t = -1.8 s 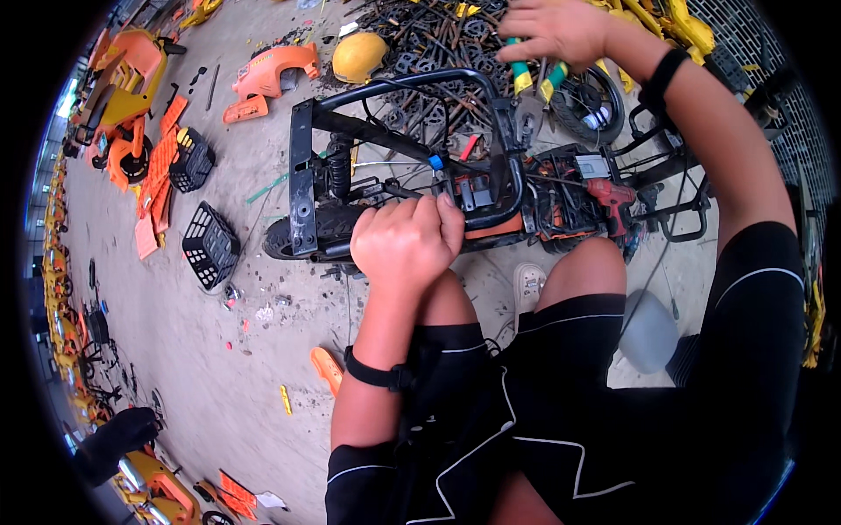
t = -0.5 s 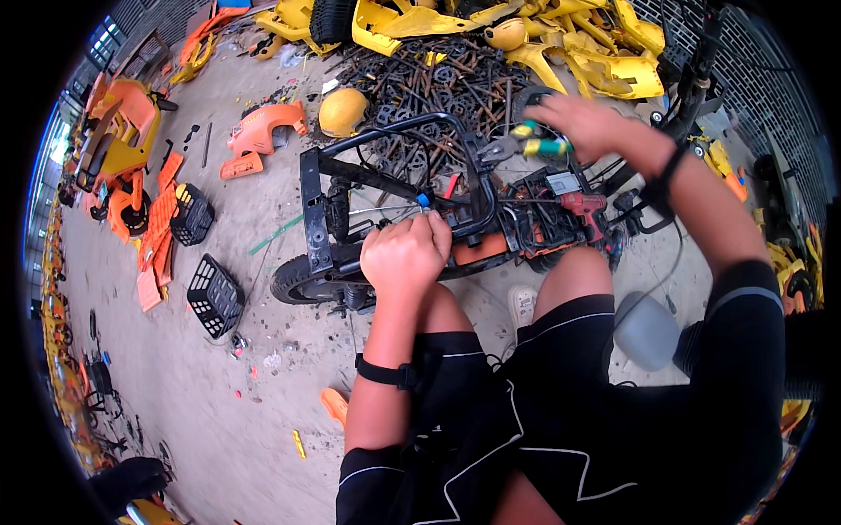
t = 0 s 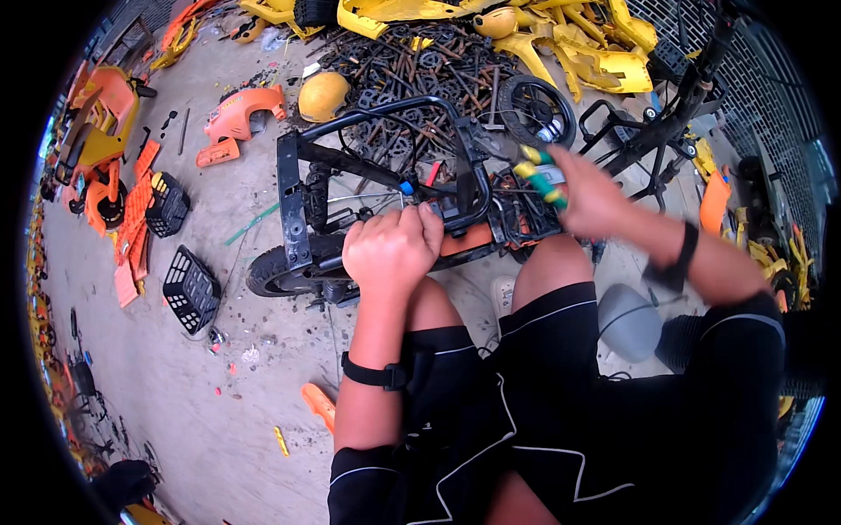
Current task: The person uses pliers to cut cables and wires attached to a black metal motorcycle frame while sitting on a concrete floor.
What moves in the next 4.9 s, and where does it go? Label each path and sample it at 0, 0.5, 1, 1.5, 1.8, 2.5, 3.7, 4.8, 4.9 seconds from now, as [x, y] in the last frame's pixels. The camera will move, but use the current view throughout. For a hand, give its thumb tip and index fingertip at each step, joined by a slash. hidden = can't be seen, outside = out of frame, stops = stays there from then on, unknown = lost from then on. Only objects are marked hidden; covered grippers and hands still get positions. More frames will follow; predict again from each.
green and yellow handled pliers: [527, 163] [509, 112] [537, 141] [551, 153] [553, 152] [564, 166] [531, 100] [497, 102] [492, 103]
left hand: [422, 204]/[413, 232] [427, 203]/[416, 234] [423, 205]/[413, 235] [420, 215]/[414, 239] [424, 222]/[415, 239] [438, 226]/[418, 244] stops
right hand: [567, 198]/[549, 146] [543, 101]/[494, 84] [578, 160]/[542, 114] [585, 176]/[556, 122] [578, 168]/[551, 118] [583, 191]/[562, 141] [534, 96]/[501, 81] [474, 77]/[452, 88] [459, 79]/[439, 93]

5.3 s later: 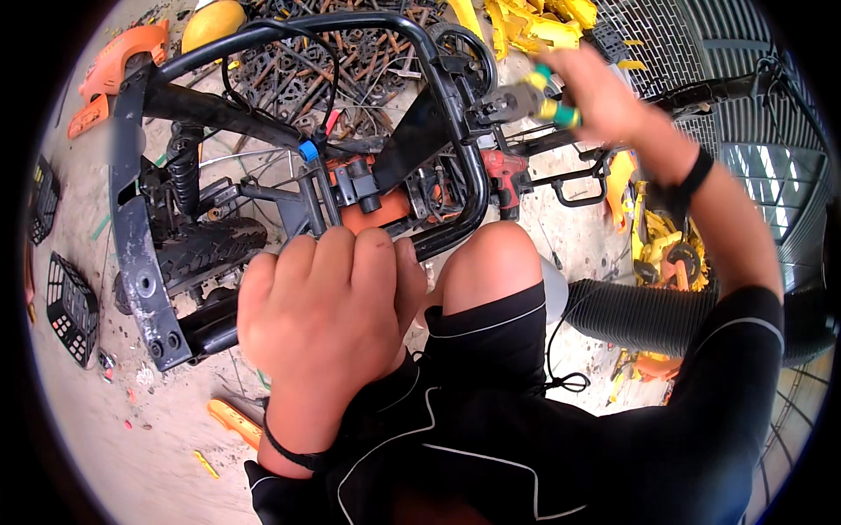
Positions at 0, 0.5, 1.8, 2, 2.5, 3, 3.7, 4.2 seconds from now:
green and yellow handled pliers: [540, 97] [553, 136] [504, 70] [528, 84] [467, 182] [503, 196] [504, 170] [467, 169]
left hand: [386, 243]/[366, 262] [393, 244]/[368, 260] [374, 221]/[352, 254] [365, 212]/[344, 246] [335, 210]/[318, 237] [311, 235]/[299, 256] [308, 242]/[301, 270] [307, 213]/[294, 252]
right hand: [565, 101]/[531, 50] [572, 184]/[563, 119] [566, 62]/[520, 7] [582, 116]/[583, 48] [455, 203]/[453, 209] [498, 222]/[477, 223] [501, 216]/[481, 206] [468, 234]/[434, 196]

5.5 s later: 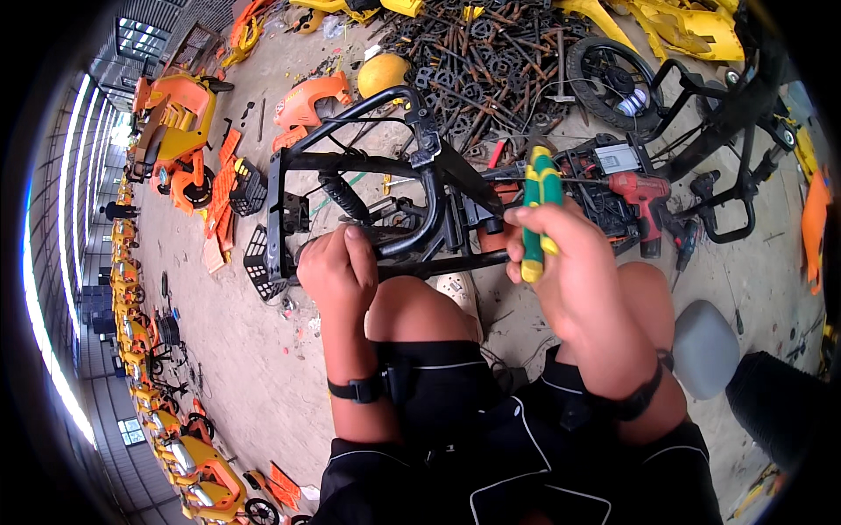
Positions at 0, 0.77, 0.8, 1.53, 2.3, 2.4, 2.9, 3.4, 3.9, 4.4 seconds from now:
green and yellow handled pliers: [541, 184] [594, 194] [597, 196] [504, 210] [400, 223] [396, 215] [384, 200] [369, 180] [407, 193] [406, 204]
left hand: [348, 227]/[356, 246] [362, 234]/[364, 252] [360, 236]/[363, 254] [363, 239]/[364, 260] [323, 314]/[305, 276] [344, 316]/[313, 269] [373, 309]/[320, 214] [336, 251]/[316, 186] [431, 273]/[352, 256] [408, 282]/[346, 244]
right hand: [521, 206]/[522, 196] [573, 245]/[549, 205] [573, 250]/[551, 211] [515, 325]/[458, 236] [390, 309]/[358, 235] [380, 295]/[350, 228] [353, 237]/[338, 236] [377, 283]/[368, 286] [419, 253]/[411, 275] [388, 255]/[361, 273]

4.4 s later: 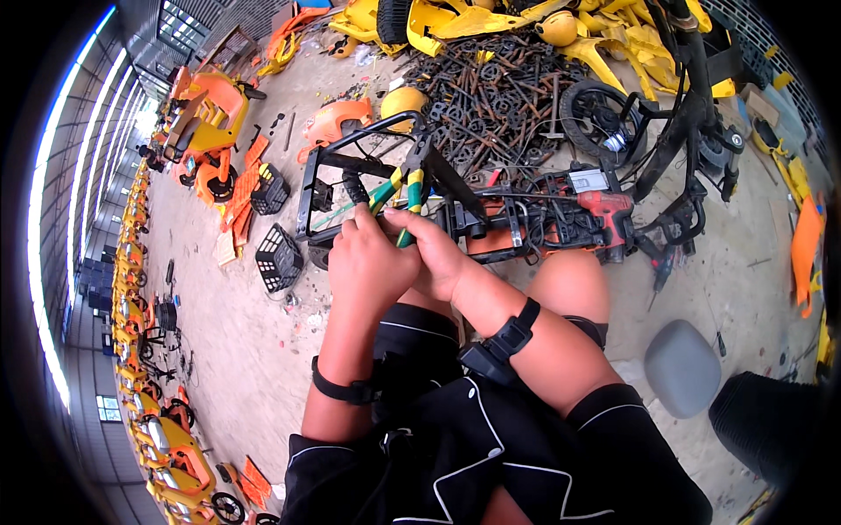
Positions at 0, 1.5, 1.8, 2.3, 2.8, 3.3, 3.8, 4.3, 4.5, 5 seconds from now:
green and yellow handled pliers: [405, 181] [435, 175] [411, 181] [426, 180] [406, 178] [432, 177] [401, 174] [423, 178] [450, 171] [401, 173]
left hand: [399, 237]/[360, 207] [351, 199]/[353, 203] [356, 196]/[359, 199] [348, 204]/[348, 207] [358, 199]/[354, 204] [345, 202]/[349, 203] [358, 206]/[353, 202] [345, 204]/[347, 205] stops
right hand: [388, 210]/[368, 223] [487, 215]/[434, 243] [409, 241]/[365, 226] [465, 224]/[414, 245] [397, 233]/[359, 221] [473, 218]/[422, 242] [370, 235]/[341, 202] [446, 230]/[397, 237] [506, 211]/[452, 234] [365, 233]/[337, 201]

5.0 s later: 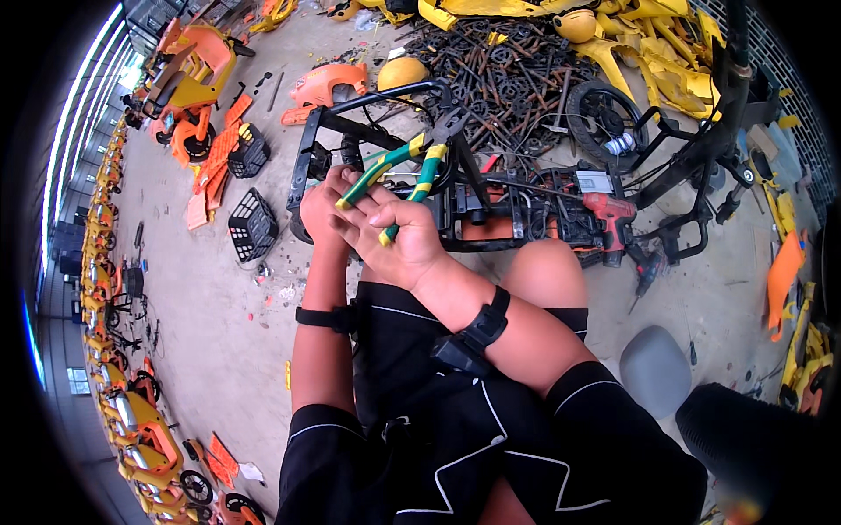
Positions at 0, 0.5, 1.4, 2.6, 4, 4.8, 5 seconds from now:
green and yellow handled pliers: [424, 150] [482, 158] [452, 159] [469, 159] [441, 162] [449, 161] [416, 149]
left hand: [351, 174]/[349, 176] [349, 177]/[351, 179] [351, 174]/[354, 175] [344, 175]/[347, 182] [356, 174]/[355, 176] [365, 169]/[363, 171] [368, 177]/[363, 175]
right hand: [377, 215]/[344, 173] [537, 211]/[481, 235] [466, 224]/[411, 220] [504, 206]/[449, 221] [448, 213]/[404, 207] [467, 224]/[406, 210] [382, 189]/[351, 162]

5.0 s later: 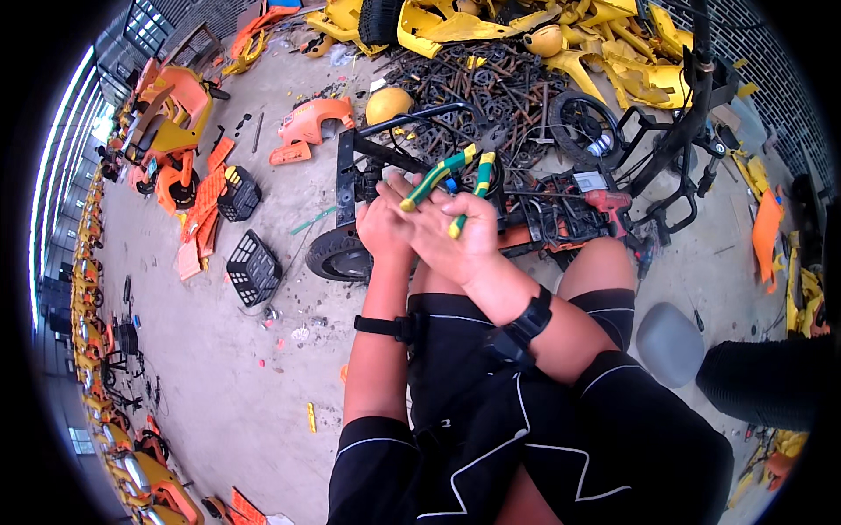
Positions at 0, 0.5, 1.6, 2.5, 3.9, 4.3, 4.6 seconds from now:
green and yellow handled pliers: [476, 160] [478, 157] [484, 164] [469, 149] [495, 171] [524, 168] [490, 162]
left hand: [408, 195]/[403, 195] [419, 190]/[409, 191] [405, 192]/[401, 197] [402, 182]/[397, 176] [408, 190]/[405, 198] [408, 190]/[406, 195] [410, 183]/[406, 191]
right hand: [448, 199]/[411, 176] [459, 196]/[427, 180] [484, 208]/[442, 206] [427, 177]/[403, 162] [512, 223]/[461, 217] [582, 221]/[524, 230] [475, 218]/[432, 199]

